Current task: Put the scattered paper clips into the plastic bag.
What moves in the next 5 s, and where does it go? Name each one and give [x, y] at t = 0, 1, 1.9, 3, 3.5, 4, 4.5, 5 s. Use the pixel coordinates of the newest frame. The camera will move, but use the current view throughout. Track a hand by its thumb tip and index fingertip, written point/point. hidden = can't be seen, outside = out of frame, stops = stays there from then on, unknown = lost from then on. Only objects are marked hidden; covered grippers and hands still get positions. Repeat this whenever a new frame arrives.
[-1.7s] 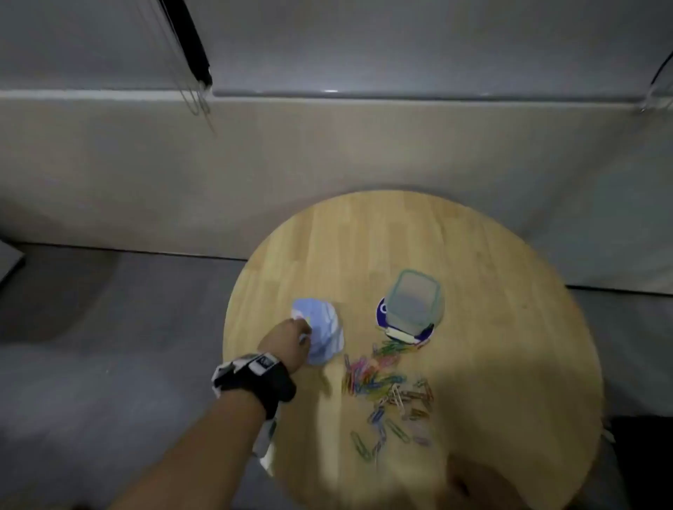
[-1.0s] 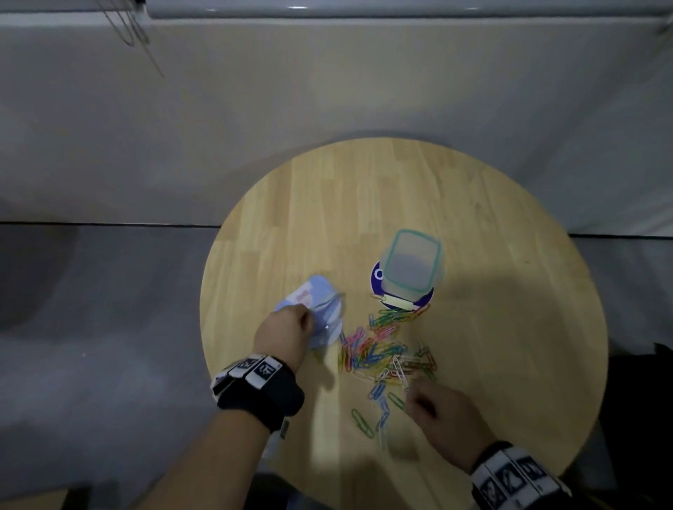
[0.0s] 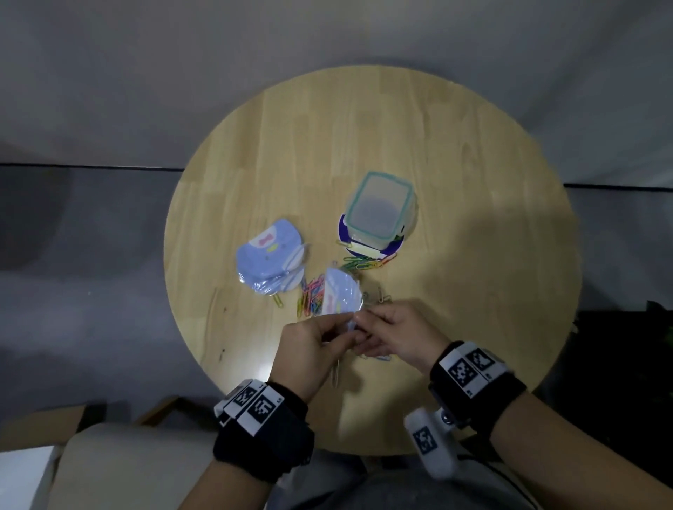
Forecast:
light blue printed plastic bag: [342, 298] [324, 315] [322, 308] [341, 342] [326, 337] [319, 327] [341, 317] [340, 315]
colorful paper clips: [313, 297] [313, 297] [313, 297] [313, 297] [313, 297] [339, 287] [347, 282] [351, 287]
left hand: [359, 337]/[362, 316] [338, 332]/[336, 326] [334, 336]/[330, 347] [343, 373]/[340, 301] [338, 347]/[328, 320] [329, 348]/[313, 308] [346, 334]/[332, 294] [352, 337]/[333, 287]
right hand: [354, 314]/[349, 328] [339, 323]/[331, 335] [343, 327]/[346, 347] [333, 334]/[322, 327] [331, 331]/[327, 330] [368, 310]/[358, 293] [354, 317]/[353, 302] [352, 319]/[356, 313]

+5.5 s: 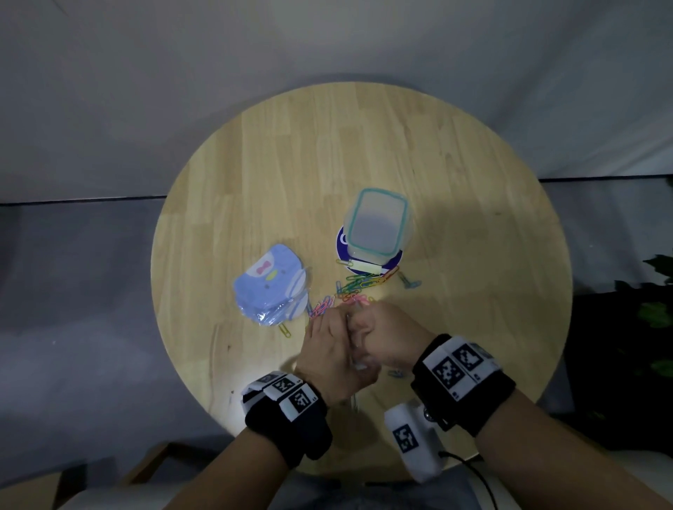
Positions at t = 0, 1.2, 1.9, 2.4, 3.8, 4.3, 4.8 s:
light blue printed plastic bag: [359, 352] [338, 341] [355, 331] hidden [342, 338] [336, 350] [337, 339]
colorful paper clips: [353, 293] [356, 316] [390, 344] hidden [374, 331] [361, 322] [359, 325]
left hand: [378, 366]/[354, 312] [363, 364]/[329, 329] [372, 351]/[340, 311] [387, 348]/[356, 310] [357, 348]/[336, 315] [343, 365]/[329, 313] [348, 354]/[332, 300]
right hand: [360, 344]/[358, 347] [373, 318]/[360, 307] [382, 334]/[376, 328] [370, 313]/[363, 302] [380, 327]/[386, 322] [386, 339]/[381, 307] [380, 328]/[371, 320]

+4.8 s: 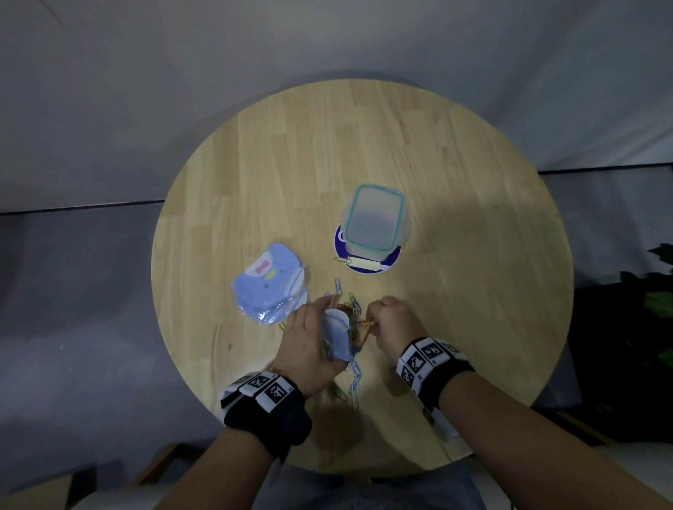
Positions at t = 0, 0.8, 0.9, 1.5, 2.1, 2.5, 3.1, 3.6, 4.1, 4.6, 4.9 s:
light blue printed plastic bag: [336, 335] [363, 319] [362, 319] [347, 320] [314, 337] [334, 331] [354, 324] [312, 326] [310, 329] [319, 333] [339, 329]
colorful paper clips: [359, 322] [368, 298] [369, 298] [382, 334] [338, 323] [367, 312] [357, 308] [362, 331] [340, 325] [351, 316] [368, 309]
left hand: [347, 350]/[330, 297] [373, 336]/[352, 279] [374, 336]/[352, 282] [368, 338]/[336, 290] [328, 346]/[316, 320] [353, 349]/[327, 296] [374, 337]/[345, 290] [330, 344]/[300, 295] [329, 343]/[298, 299] [337, 350]/[311, 301] [350, 344]/[334, 298]
right hand: [380, 324]/[370, 316] [363, 300]/[368, 295] [369, 302]/[371, 298] [393, 302]/[388, 290] [350, 331]/[345, 312] [368, 315]/[364, 308] [366, 306]/[348, 301] [391, 357]/[393, 317] [336, 350]/[342, 307] [360, 322]/[351, 309] [372, 319]/[368, 310]

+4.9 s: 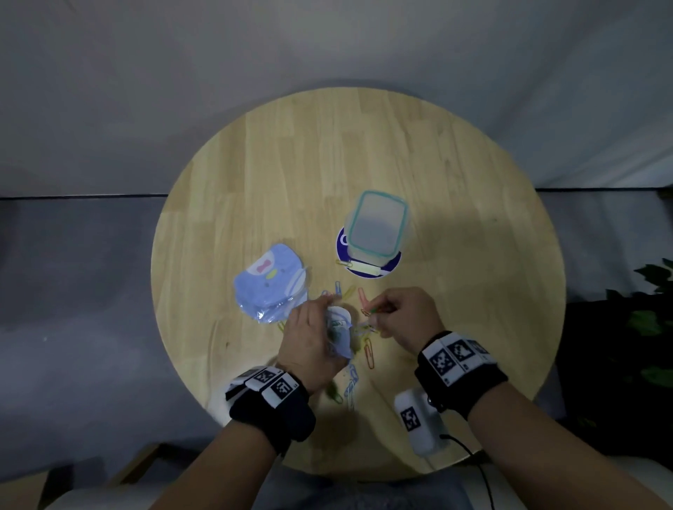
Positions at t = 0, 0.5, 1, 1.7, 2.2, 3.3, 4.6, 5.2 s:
light blue printed plastic bag: [339, 331] [355, 320] [356, 316] [355, 306] [330, 335] [317, 331] [358, 327] [355, 315]
colorful paper clips: [367, 312] [366, 296] [356, 306] [358, 332] [360, 351] [349, 337] [361, 316] [360, 323]
left hand: [349, 346]/[334, 300] [363, 340]/[342, 291] [373, 329]/[346, 283] [364, 324]/[343, 292] [337, 342]/[326, 341] [327, 343]/[306, 302] [376, 343]/[348, 302] [364, 324]/[340, 292]
right hand: [372, 322]/[368, 314] [373, 295]/[365, 291] [369, 300]/[353, 288] [355, 328]/[354, 330] [334, 294]/[338, 299] [351, 358]/[355, 316] [375, 317]/[356, 305] [351, 344]/[353, 315]

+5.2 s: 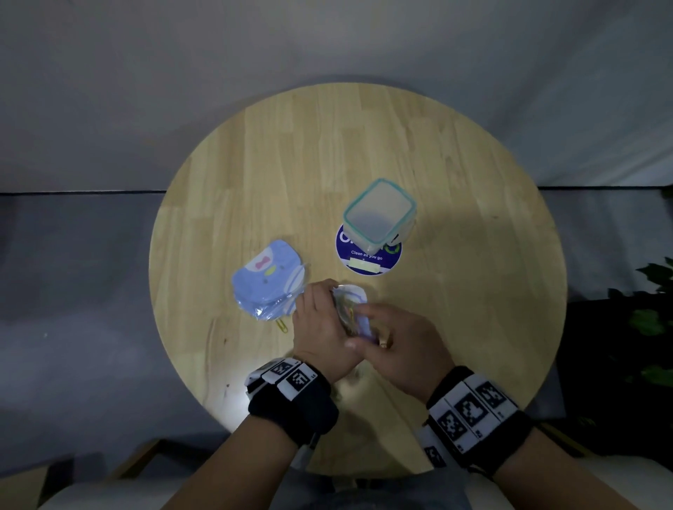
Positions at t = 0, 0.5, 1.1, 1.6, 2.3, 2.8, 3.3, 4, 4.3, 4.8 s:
light blue printed plastic bag: [353, 312] [365, 330] [362, 334] [364, 325] [356, 324] [336, 314] [297, 333] [291, 334] [308, 334] [341, 319]
colorful paper clips: [358, 320] [357, 327] [354, 342] [357, 330] [346, 338] [346, 334] [346, 331] [327, 316] [333, 317] [353, 286]
left hand: [363, 321]/[339, 288] [368, 348]/[355, 316] [343, 314]/[352, 319] [344, 300]/[351, 308] [337, 295]/[346, 299] [359, 343]/[323, 278] [318, 355]/[299, 330] [309, 356]/[283, 331] [328, 355]/[296, 323] [361, 342]/[328, 295]
right hand: [350, 341]/[351, 312] [375, 314]/[368, 313] [367, 341]/[371, 349] [368, 336]/[364, 313] [357, 334]/[350, 329] [333, 344]/[324, 339] [380, 355]/[387, 330] [346, 329]/[342, 305] [355, 320]/[347, 315] [346, 296]/[351, 290]

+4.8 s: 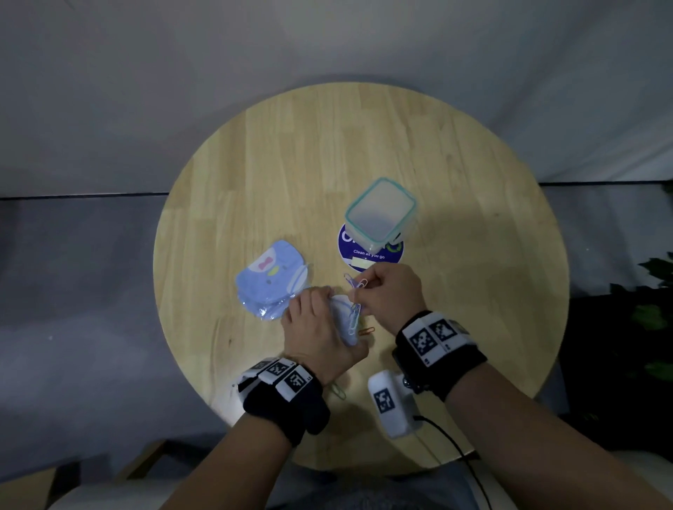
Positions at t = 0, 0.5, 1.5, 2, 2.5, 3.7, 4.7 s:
light blue printed plastic bag: [345, 319] [356, 316] [298, 321] [304, 325] [338, 315] [305, 323] [345, 320]
colorful paper clips: [356, 285] [360, 273] [324, 311] [334, 320] [360, 285] [355, 325] [359, 305]
left hand: [365, 341]/[331, 295] [383, 327]/[345, 292] [335, 334]/[288, 304] [334, 342]/[294, 303] [363, 333]/[324, 296] [331, 340]/[294, 328] [363, 341]/[333, 304]
right hand: [350, 296]/[354, 290] [360, 277]/[361, 278] [339, 325]/[330, 286] [356, 328]/[349, 320] [360, 289]/[360, 287] [362, 342]/[361, 314] [361, 306]/[359, 306]

